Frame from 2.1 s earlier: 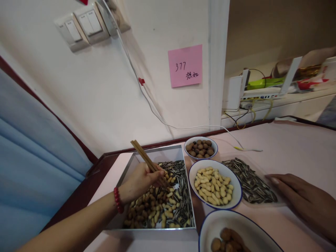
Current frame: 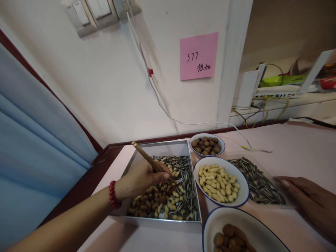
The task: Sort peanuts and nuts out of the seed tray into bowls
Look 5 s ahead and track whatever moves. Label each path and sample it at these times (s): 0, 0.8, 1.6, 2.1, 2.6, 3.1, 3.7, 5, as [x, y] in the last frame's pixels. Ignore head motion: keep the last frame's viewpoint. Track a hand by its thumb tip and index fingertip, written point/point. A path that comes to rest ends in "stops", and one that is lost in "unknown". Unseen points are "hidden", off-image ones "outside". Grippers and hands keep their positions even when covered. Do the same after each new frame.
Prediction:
pair of wooden chopsticks: [154, 165] [152, 175] [151, 178] [151, 178] [149, 188] [158, 179] [153, 156] [154, 165]
left hand: [172, 177]/[172, 177] [169, 183]/[173, 184] [171, 189]/[176, 192] [169, 186]/[173, 188] [168, 198]/[174, 204] [171, 186]/[177, 189] [169, 163]/[164, 165] [172, 177]/[172, 178]

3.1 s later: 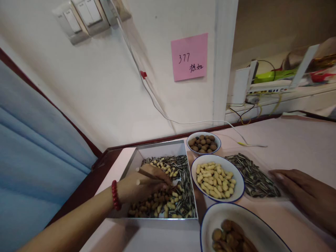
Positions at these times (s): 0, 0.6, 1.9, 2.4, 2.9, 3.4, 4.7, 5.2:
pair of wooden chopsticks: [156, 180] [151, 157] [151, 166] [157, 170] [141, 160] [166, 140] [159, 167] [150, 161]
left hand: [169, 186]/[175, 189] [166, 163]/[162, 166] [168, 177]/[168, 178] [175, 181]/[174, 185] [159, 163]/[157, 168] [193, 145]/[192, 147] [175, 178]/[176, 177] [169, 166]/[168, 169]

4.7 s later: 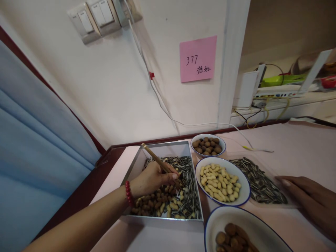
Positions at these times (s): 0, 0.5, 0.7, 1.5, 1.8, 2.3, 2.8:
pair of wooden chopsticks: [164, 166] [155, 160] [150, 154] [155, 139] [156, 167] [163, 173] [146, 152]
pale peanut in shell: hidden [181, 182] [182, 175] hidden hidden hidden hidden
left hand: [180, 178]/[180, 177] [174, 166]/[172, 169] [170, 159]/[169, 160] [181, 145]/[182, 147] [174, 183]/[178, 183] [179, 189]/[182, 189] [163, 155]/[164, 157]

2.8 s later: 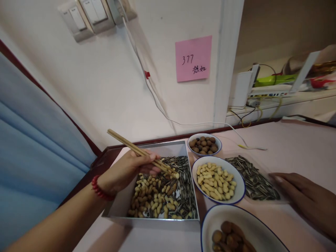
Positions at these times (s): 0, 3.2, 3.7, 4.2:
pair of wooden chopsticks: [142, 153] [157, 180] [161, 168] [151, 154]
left hand: [160, 156]/[160, 158] [175, 191]/[183, 196] [176, 178]/[177, 179] [169, 161]/[168, 163]

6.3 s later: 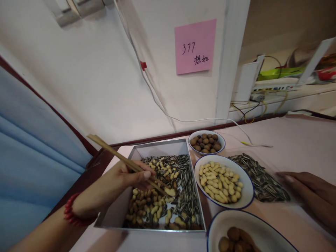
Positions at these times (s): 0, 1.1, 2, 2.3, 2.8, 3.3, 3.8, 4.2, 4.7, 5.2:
pair of wooden chopsticks: [131, 165] [144, 177] [137, 151] [172, 151] [140, 166] [148, 166] [149, 167] [146, 167] [147, 179] [146, 162]
pale peanut in shell: hidden hidden [187, 183] [219, 187] hidden hidden hidden hidden hidden hidden
brown oblong nut: hidden hidden hidden hidden hidden hidden hidden [171, 193] [227, 229] hidden
left hand: [154, 173]/[154, 174] [165, 190]/[164, 189] [163, 158]/[164, 160] [205, 164]/[206, 164] [167, 176]/[164, 176] [170, 177]/[166, 177] [172, 178]/[167, 178] [170, 175]/[164, 178] [191, 200]/[191, 196] [174, 175]/[172, 173]

